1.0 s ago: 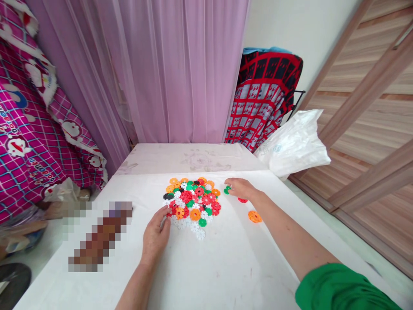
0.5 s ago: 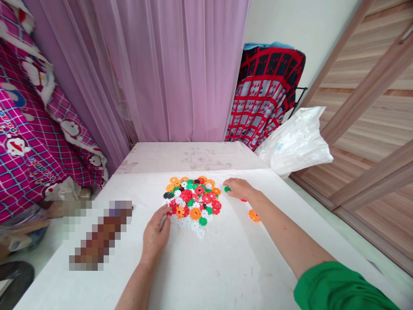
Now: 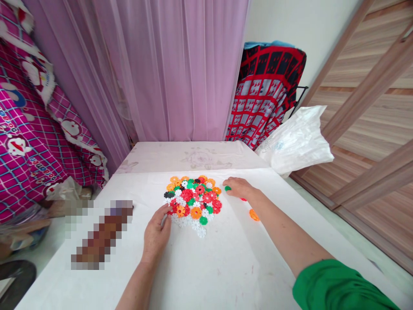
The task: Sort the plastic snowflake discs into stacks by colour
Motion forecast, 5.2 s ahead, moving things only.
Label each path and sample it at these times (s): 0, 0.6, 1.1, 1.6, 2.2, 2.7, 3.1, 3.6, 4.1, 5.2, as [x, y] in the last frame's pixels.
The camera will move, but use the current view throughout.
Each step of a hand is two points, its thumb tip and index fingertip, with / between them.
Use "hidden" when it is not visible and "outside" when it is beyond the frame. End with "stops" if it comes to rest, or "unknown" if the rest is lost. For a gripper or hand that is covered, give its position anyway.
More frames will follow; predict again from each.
orange snowflake disc: [217, 190] [216, 188] [221, 189] [218, 188] [258, 210] [256, 212] [255, 210] hidden hidden [255, 213]
right hand: [229, 191]/[223, 186] [219, 187]/[218, 189] [232, 190]/[228, 185] [221, 187]/[218, 188] [262, 206]/[259, 207] [258, 219]/[252, 203] [256, 217]/[250, 201] [225, 189]/[230, 187] [225, 188]/[226, 185] [227, 188]/[225, 181]

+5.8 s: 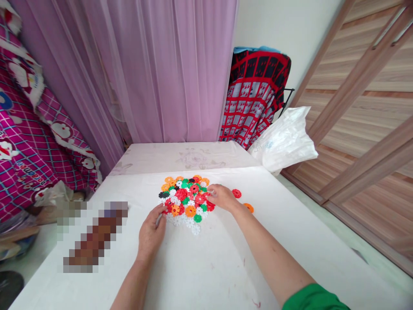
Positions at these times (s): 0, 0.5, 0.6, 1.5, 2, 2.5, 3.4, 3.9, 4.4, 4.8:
red snowflake disc: [208, 195] [215, 192] [227, 189] [235, 192] stops
white snowflake disc: [196, 230] [196, 230] [196, 230] [196, 230] [196, 230] [196, 230] [195, 228] [218, 225] [219, 217] [220, 218]
left hand: [163, 215]/[167, 208] [163, 216]/[166, 207] [163, 216]/[166, 207] [162, 216]/[165, 208] [162, 215]/[164, 207] [165, 219]/[170, 210] [170, 234]/[177, 228] [170, 235]/[177, 230] [167, 233]/[173, 229] [165, 231]/[170, 226]
right hand: [211, 197]/[208, 192] [217, 196]/[216, 184] [227, 193]/[226, 181] [238, 197]/[229, 193] [224, 204]/[214, 201] [215, 230]/[207, 229] [193, 230]/[196, 223] [219, 227]/[219, 225] [221, 219]/[220, 215] [204, 214]/[201, 214]

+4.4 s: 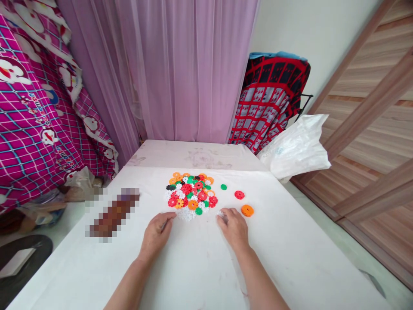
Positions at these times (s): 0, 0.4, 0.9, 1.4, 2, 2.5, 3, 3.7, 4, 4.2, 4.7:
white snowflake disc: hidden hidden [203, 207] [229, 215] [221, 215] [220, 211] [220, 214] [220, 214] [220, 215] [220, 215] hidden
white snowflake disc: hidden hidden hidden hidden hidden hidden hidden [208, 214] [207, 215] [229, 207] [221, 211]
left hand: [170, 219]/[176, 217] [169, 218]/[173, 215] [169, 221]/[176, 219] [166, 215]/[170, 214] [164, 209]/[166, 208] stops
right hand: [221, 215]/[220, 212] [205, 209]/[203, 209] [204, 208]/[203, 209] [226, 219]/[229, 214] [223, 219]/[221, 212] [222, 216]/[220, 208] [220, 216]/[219, 210] [210, 219]/[206, 221] [209, 220]/[205, 213] [225, 212]/[226, 203] [224, 217]/[222, 205]

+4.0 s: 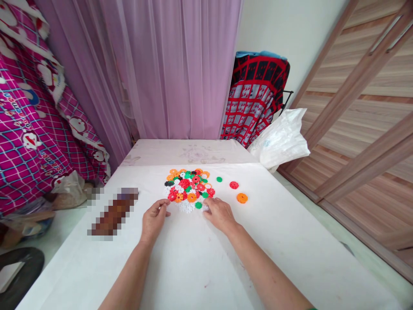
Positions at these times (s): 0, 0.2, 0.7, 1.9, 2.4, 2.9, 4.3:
white snowflake disc: [206, 207] [226, 197] [219, 202] [218, 205] [218, 205] hidden hidden
white snowflake disc: hidden hidden hidden [208, 186] [209, 183] [218, 203] hidden
right hand: [208, 211]/[204, 205] [222, 202]/[223, 194] [222, 207]/[219, 196] [208, 186]/[207, 186] [212, 186]/[210, 183] [222, 205]/[217, 202] [203, 190]/[200, 189]

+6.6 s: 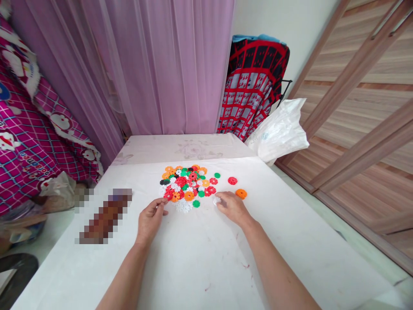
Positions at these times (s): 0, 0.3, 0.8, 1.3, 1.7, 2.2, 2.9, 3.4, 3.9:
white snowflake disc: hidden hidden hidden hidden [201, 189] [227, 192] [221, 200] hidden hidden
right hand: [220, 203]/[215, 197] [218, 205]/[212, 199] [222, 205]/[216, 200] [202, 198]/[200, 199] [202, 192]/[202, 190] [224, 194]/[222, 190] [224, 203]/[220, 197] [215, 190]/[211, 189] [203, 184]/[201, 179]

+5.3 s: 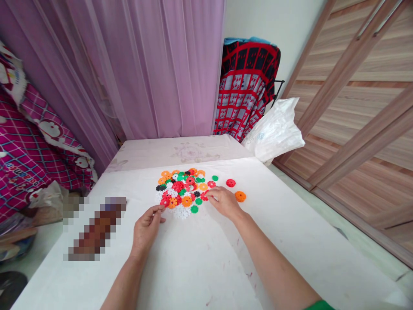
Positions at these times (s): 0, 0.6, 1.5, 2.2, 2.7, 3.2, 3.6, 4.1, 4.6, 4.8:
white snowflake disc: hidden [194, 186] [220, 201] [220, 204] [220, 205] [221, 205] hidden hidden hidden hidden
white snowflake disc: hidden hidden hidden hidden [194, 187] [229, 193] [221, 203] stops
right hand: [209, 196]/[204, 198] [196, 191]/[195, 185] [222, 207]/[219, 196] [221, 208]/[216, 200] [198, 190]/[195, 188] [220, 193]/[219, 191] [221, 205]/[219, 203] [222, 209]/[219, 201] [222, 208]/[219, 197] [222, 207]/[220, 197]

